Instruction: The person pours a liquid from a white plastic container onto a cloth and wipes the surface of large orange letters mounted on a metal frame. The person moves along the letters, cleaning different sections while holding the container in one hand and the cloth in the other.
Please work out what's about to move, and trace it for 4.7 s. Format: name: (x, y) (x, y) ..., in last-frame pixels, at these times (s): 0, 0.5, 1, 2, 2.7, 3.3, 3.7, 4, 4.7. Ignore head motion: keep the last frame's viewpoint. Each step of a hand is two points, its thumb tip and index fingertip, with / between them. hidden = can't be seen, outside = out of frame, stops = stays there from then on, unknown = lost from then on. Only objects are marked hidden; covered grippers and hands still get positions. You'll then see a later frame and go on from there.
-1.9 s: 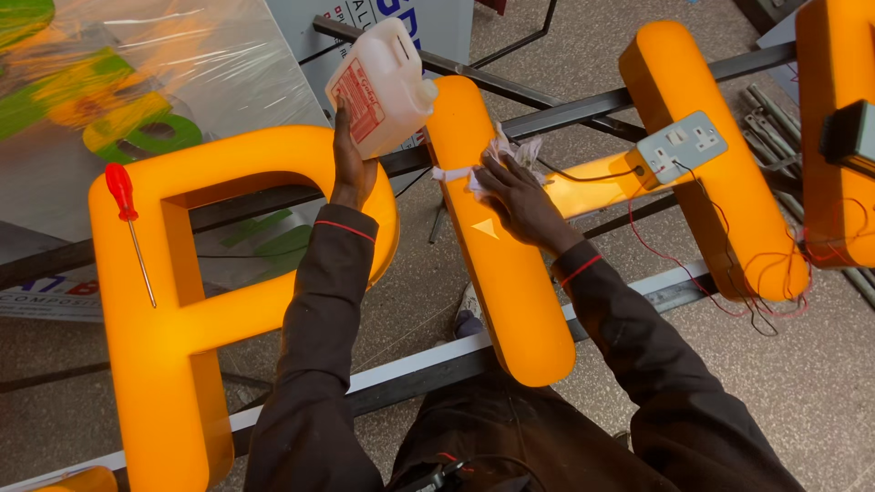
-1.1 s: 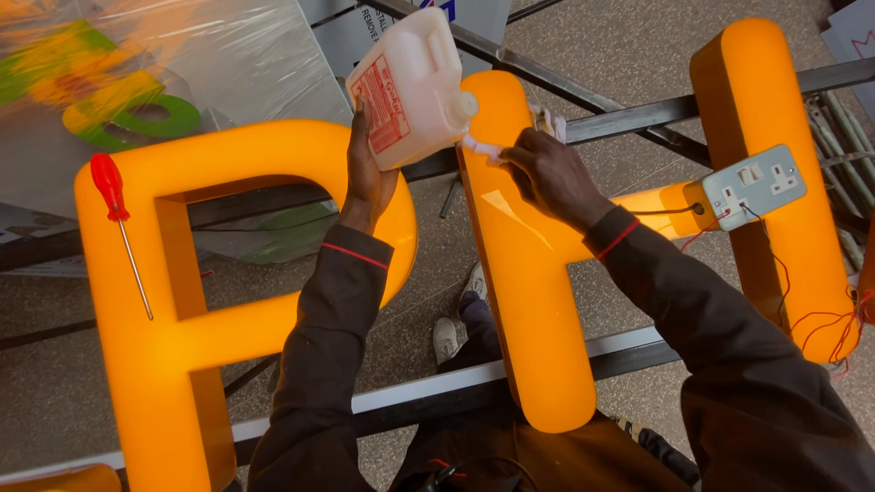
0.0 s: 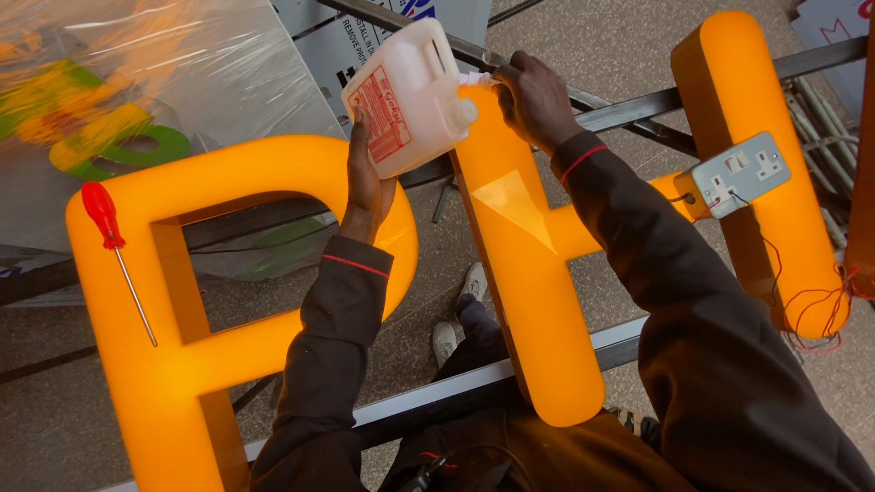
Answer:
white plastic container with red label: (405, 100) (403, 101) (398, 95) (402, 95) (403, 104) (423, 180) (429, 239) (484, 239) (590, 212)
stained white cloth: (487, 79) (523, 146) (532, 141) (522, 113) (617, 125) (534, 273) (538, 260) (611, 309) (617, 269)
left hand: (358, 123)/(378, 97) (348, 121)/(378, 101) (342, 113)/(370, 93) (354, 119)/(369, 88) (356, 123)/(379, 83) (378, 206)/(389, 154) (381, 264)/(386, 220) (442, 264)/(422, 210) (579, 233)/(537, 187)
right hand: (500, 87)/(491, 75) (522, 172)/(520, 168) (541, 166)/(529, 160) (511, 112)/(515, 115) (665, 66)/(643, 86) (560, 253)/(562, 234) (556, 251)/(557, 244) (635, 305)/(637, 307) (642, 240)/(641, 217)

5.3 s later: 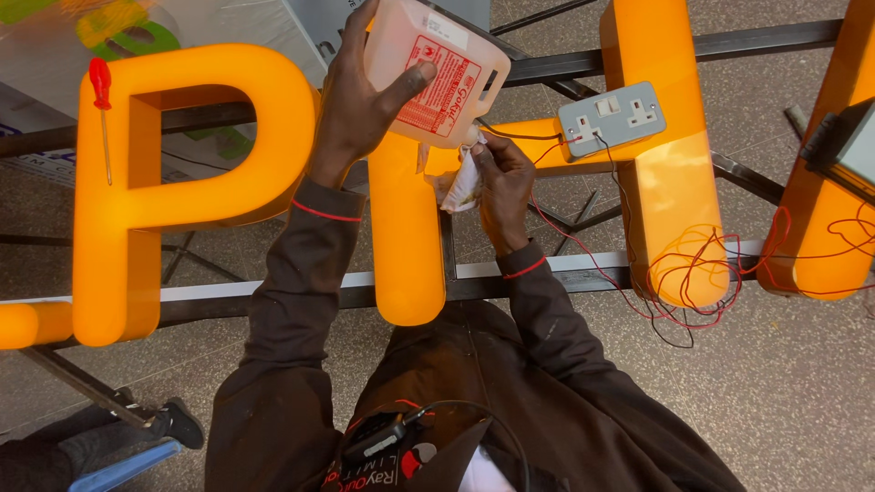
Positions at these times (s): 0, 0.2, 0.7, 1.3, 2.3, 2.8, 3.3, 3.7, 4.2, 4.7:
white plastic container with red label: (433, 74) (430, 75) (392, 78) (268, 20) (308, 8) (309, 3) (312, 4) outside stops
stained white cloth: (461, 179) (457, 176) (445, 168) (407, 120) (437, 100) hidden hidden hidden hidden hidden
left hand: (427, 76)/(387, 8) (426, 70)/(388, 12) (368, 82)/(336, 25) (209, 13)/outside (259, 7)/outside (260, 10)/(290, 0) (256, 0)/(298, 3) outside outside (257, 5)/outside
right hand: (477, 153)/(480, 140) (471, 159)/(476, 143) (457, 155)/(466, 139) (428, 83)/(437, 60) (424, 30)/(409, 23) (433, 59)/(422, 58) (415, 87)/(418, 91) (408, 79)/(409, 81) (427, 99)/(410, 75) (397, 74)/(381, 60)

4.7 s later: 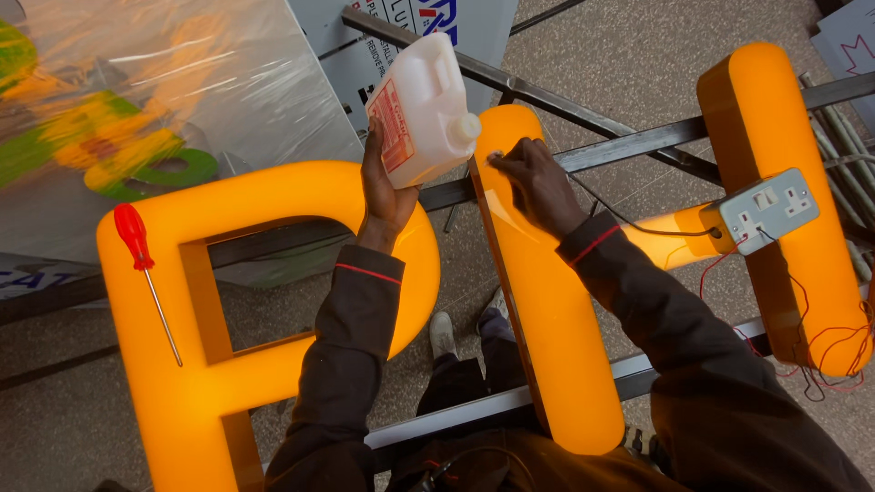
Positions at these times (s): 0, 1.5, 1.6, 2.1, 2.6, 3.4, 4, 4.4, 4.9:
stained white cloth: hidden (550, 155) (549, 155) (551, 158) (565, 200) (566, 202) (558, 165) (552, 162) (550, 150)
left hand: (374, 134)/(393, 106) (376, 130)/(396, 105) (374, 125)/(393, 96) (368, 123)/(402, 109) (374, 129)/(397, 103) (373, 118)/(407, 107) (364, 117)/(402, 109) (372, 116)/(406, 106) (378, 118)/(411, 109)
right hand: (507, 174)/(491, 163) (497, 140)/(488, 150) (504, 145)/(481, 143) (483, 135)/(480, 145) (498, 184)/(488, 189) (488, 195)/(489, 200) (480, 134)/(486, 137) (482, 149)/(483, 156) (481, 127)/(482, 131)

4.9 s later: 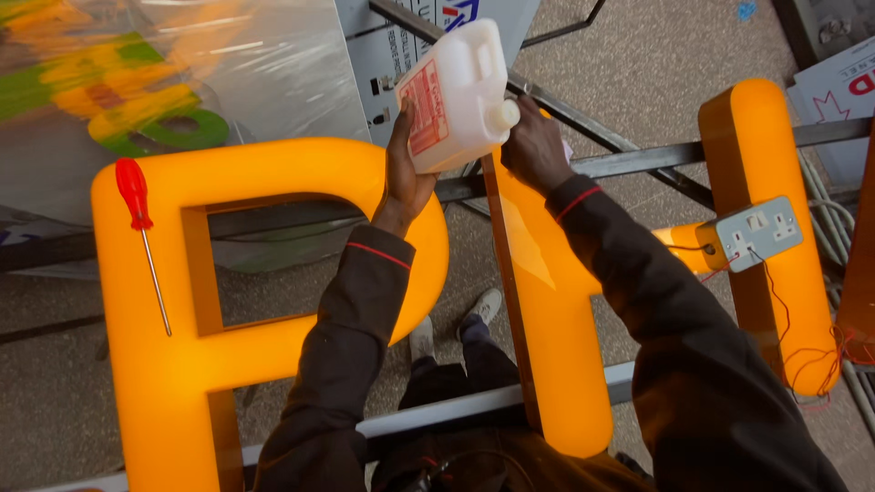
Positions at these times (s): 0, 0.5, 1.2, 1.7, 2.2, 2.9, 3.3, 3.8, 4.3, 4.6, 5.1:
stained white cloth: (565, 150) (568, 165) (570, 168) (566, 151) (565, 159) (569, 188) (571, 161) (565, 159) (568, 163) (556, 113) (565, 145)
left hand: (405, 100)/(435, 96) (399, 101)/(431, 96) (401, 98)/(435, 96) (397, 95)/(430, 93) (399, 100)/(431, 96) (392, 98)/(424, 92) (394, 98)/(426, 93) (399, 97)/(428, 94) (402, 96)/(434, 87) (388, 92)/(421, 88) (394, 92)/(428, 90)
right hand: (500, 123)/(499, 126) (501, 144)/(500, 149) (499, 153)/(498, 161) (487, 127)/(495, 136) (489, 120)/(493, 133) (498, 182)/(497, 188) (492, 118)/(495, 122) (507, 128)/(511, 133) (481, 136)/(490, 152) (549, 111)/(555, 114) (545, 148)/(549, 143)

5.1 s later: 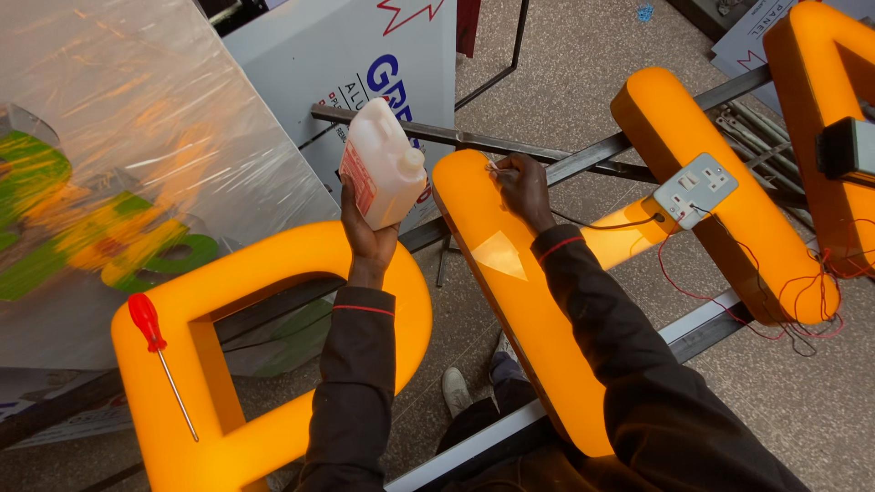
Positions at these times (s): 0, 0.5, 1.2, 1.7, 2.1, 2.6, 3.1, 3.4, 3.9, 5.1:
stained white cloth: (498, 171) (503, 172) (522, 169) (509, 167) (499, 165) (499, 173) (520, 176) (501, 177) (561, 240) (547, 275)
right hand: (482, 178)/(484, 173) (438, 180)/(433, 180) (451, 153)/(446, 157) (471, 156)/(463, 147) (489, 170)/(486, 168) (441, 161)/(430, 166) (461, 142)/(457, 149) (494, 174)/(492, 178) (540, 271)/(535, 264) (542, 297)/(553, 256)

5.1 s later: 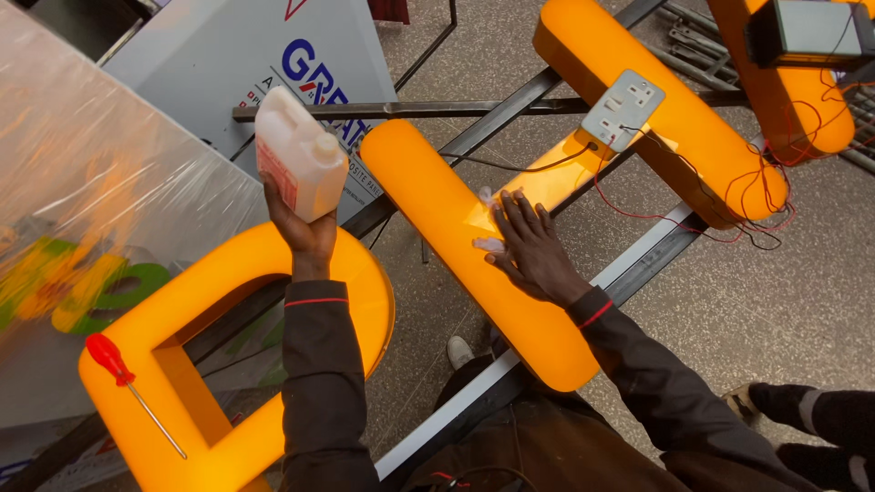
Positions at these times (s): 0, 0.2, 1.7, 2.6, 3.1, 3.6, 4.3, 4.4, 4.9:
white plastic container with red label: (299, 154) (303, 151) (306, 153) (301, 153) (299, 151) (304, 155) (305, 154) (303, 159) (393, 233)
stained white cloth: (491, 230) (484, 216) (396, 151) (417, 150) (373, 200) (372, 148) (462, 267) (450, 249) (442, 218)
left hand: (255, 172)/(286, 152) (254, 172)/(286, 153) (260, 174)/(286, 157) (251, 176)/(284, 157) (251, 175)/(283, 156) (255, 173)/(286, 156) (260, 178)/(292, 148) (263, 185)/(291, 152) (354, 253)/(385, 226)
right hand: (490, 252)/(494, 209) (471, 243)/(469, 206) (381, 207)/(373, 155) (397, 195)/(403, 144) (401, 236)/(382, 223) (359, 157)/(356, 112) (466, 290)/(452, 252) (447, 259)/(441, 219) (421, 263)/(412, 230)

